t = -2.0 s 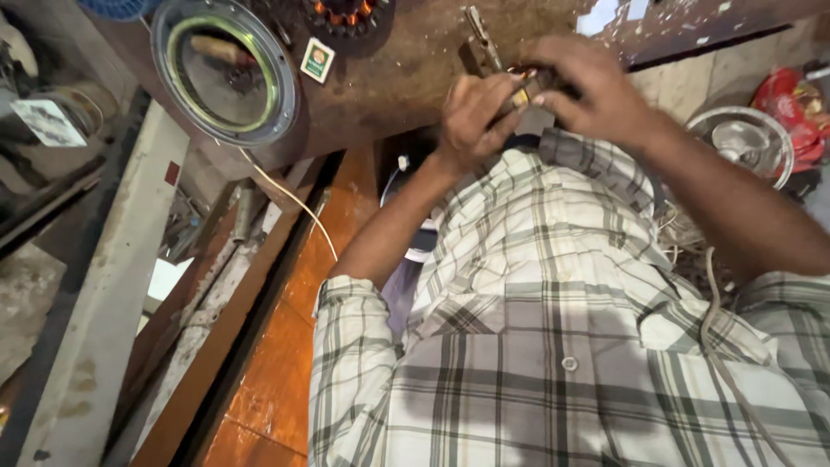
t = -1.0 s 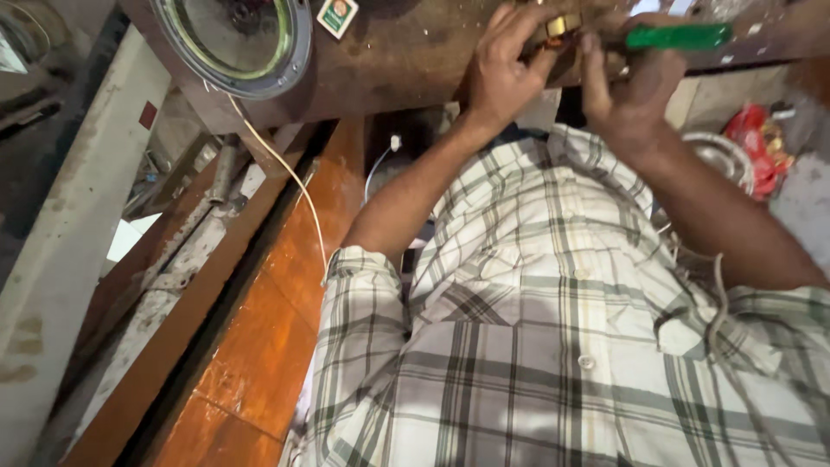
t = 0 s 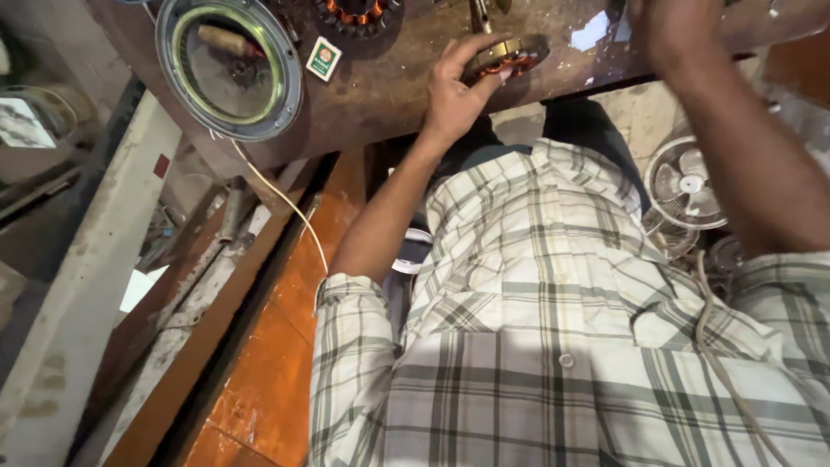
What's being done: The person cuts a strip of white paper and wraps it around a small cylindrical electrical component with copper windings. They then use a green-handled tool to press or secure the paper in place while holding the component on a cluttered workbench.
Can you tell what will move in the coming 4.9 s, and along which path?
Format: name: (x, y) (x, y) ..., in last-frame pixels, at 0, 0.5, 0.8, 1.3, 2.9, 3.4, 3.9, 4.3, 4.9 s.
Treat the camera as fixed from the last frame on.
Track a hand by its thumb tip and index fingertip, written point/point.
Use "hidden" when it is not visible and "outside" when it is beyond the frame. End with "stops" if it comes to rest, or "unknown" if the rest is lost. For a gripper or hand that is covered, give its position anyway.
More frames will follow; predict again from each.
small stator with copper windings and shaft: (506, 58) (510, 52) (537, 51) (590, 71) stops
small white paper piece: hidden hidden (597, 9) (585, 8) hidden hidden hidden outside outside
left hand: (504, 72)/(497, 36) (509, 63)/(504, 23) (561, 50)/(548, 11) (580, 10)/outside unknown

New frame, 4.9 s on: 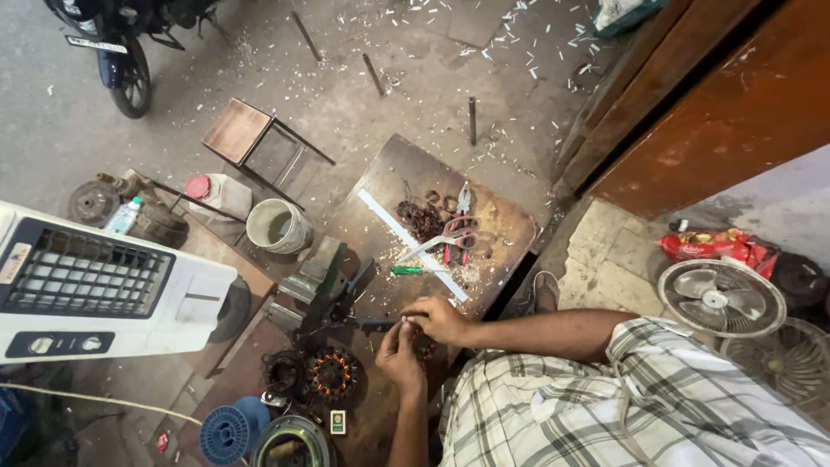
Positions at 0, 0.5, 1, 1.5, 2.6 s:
small stator with copper windings and shaft: (423, 345) (416, 343) (404, 350) stops
small white paper piece: (406, 320) (424, 310) (443, 299) (430, 340) (425, 343)
left hand: (405, 325)/(404, 319) (415, 326)/(402, 323) (425, 348)/(405, 339) (434, 348)/(416, 338) (430, 340)/(416, 332)
right hand: (411, 318)/(404, 314) (422, 325)/(410, 309) (437, 299)/(429, 295) (441, 340)/(432, 339) (432, 329)/(424, 331)

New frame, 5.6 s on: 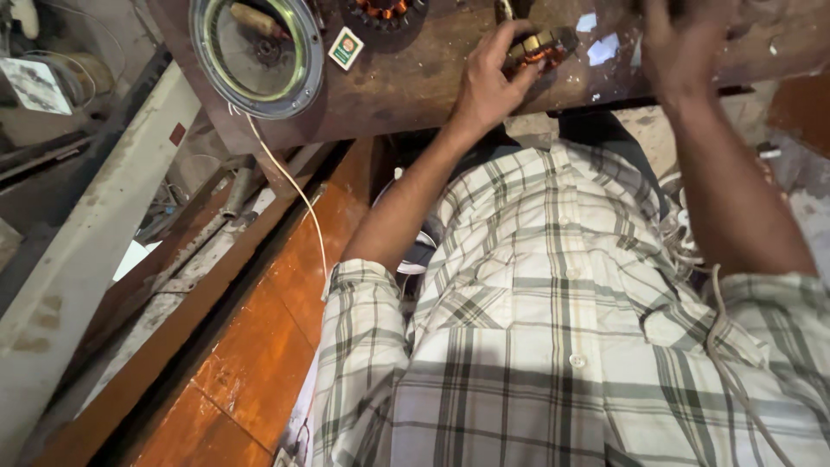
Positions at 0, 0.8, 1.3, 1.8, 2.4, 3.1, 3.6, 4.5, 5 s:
small stator with copper windings and shaft: (541, 49) (534, 50) (531, 53) (520, 58) (533, 51) (533, 51) (535, 47) (533, 118) (531, 81)
small white paper piece: hidden hidden hidden hidden (568, 46) (546, 53) (540, 62) hidden hidden
left hand: (538, 60)/(528, 24) (539, 64)/(533, 24) (538, 63)/(535, 26) (531, 62)/(530, 25) (536, 67)/(528, 27) (536, 59)/(535, 31) (544, 59)/(540, 27) (521, 133)/(528, 99) (536, 97)/(532, 66)

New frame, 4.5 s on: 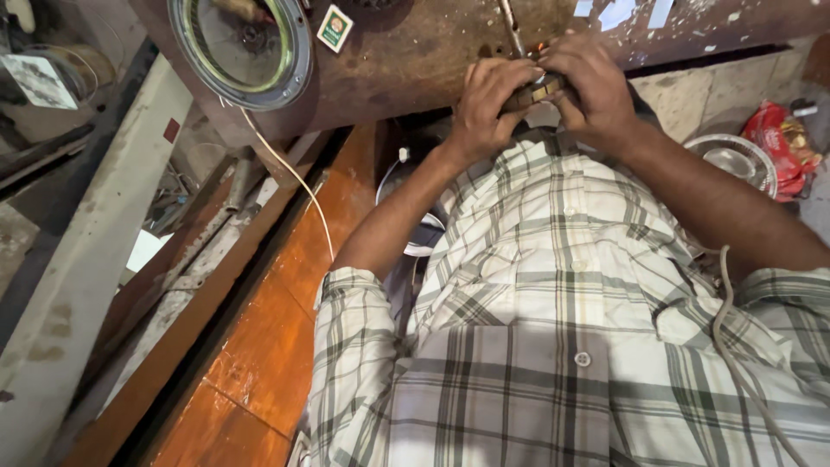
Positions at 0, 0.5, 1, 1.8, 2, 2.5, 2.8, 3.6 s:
small stator with copper windings and shaft: (538, 91) (536, 50) (528, 14) stops
green-handled screwdriver: hidden hidden outside (615, 10) (617, 27) (568, 30) hidden hidden
left hand: (526, 107)/(533, 70) (542, 67)/(536, 33) (532, 21)/outside (531, 23)/outside (535, 23)/outside (537, 26)/outside (533, 31)/outside (532, 30)/outside

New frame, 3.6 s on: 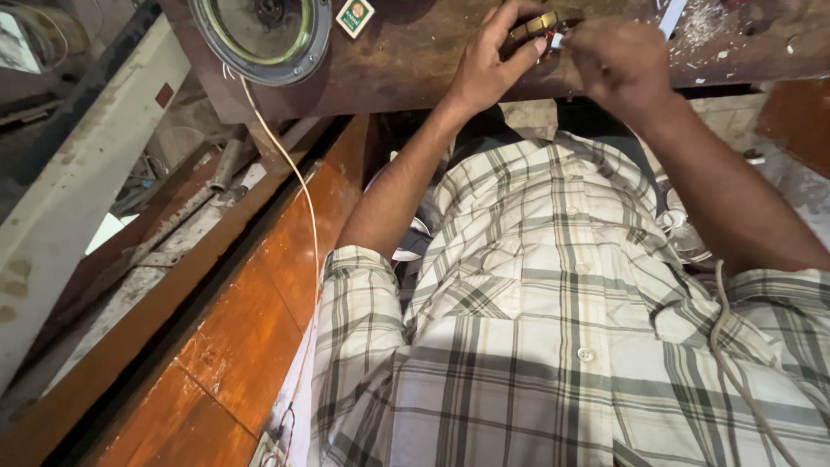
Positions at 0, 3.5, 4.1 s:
left hand: (542, 43)/(541, 10) (544, 44)/outside (532, 45)/outside

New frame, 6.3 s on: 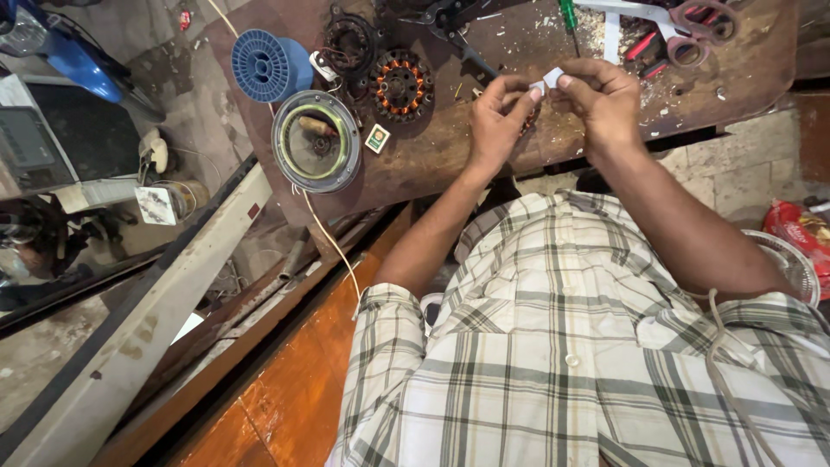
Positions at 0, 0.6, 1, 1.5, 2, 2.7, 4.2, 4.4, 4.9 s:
small stator with copper windings and shaft: (527, 117) (527, 117) (527, 117) (527, 117) (527, 117) (527, 117) (527, 117) (505, 120) (496, 129)
white paper scrap: (552, 79) (540, 79) (538, 81) (539, 86) (538, 85) (538, 90) (537, 101) (571, 92) (542, 121)
left hand: (539, 86)/(536, 76) (530, 82)/(533, 73) (527, 83)/(529, 77) (531, 89)/(530, 82) (531, 88)/(534, 75) (534, 96)/(536, 82) (531, 104)/(527, 93) (525, 123)/(500, 94) (512, 140)/(498, 113)
right hand: (564, 81)/(565, 67) (551, 83)/(553, 72) (556, 77)/(555, 66) (550, 79)/(548, 62) (546, 82)/(549, 68) (547, 88)/(544, 84) (544, 109)/(539, 92) (571, 86)/(569, 80) (562, 122)/(559, 115)

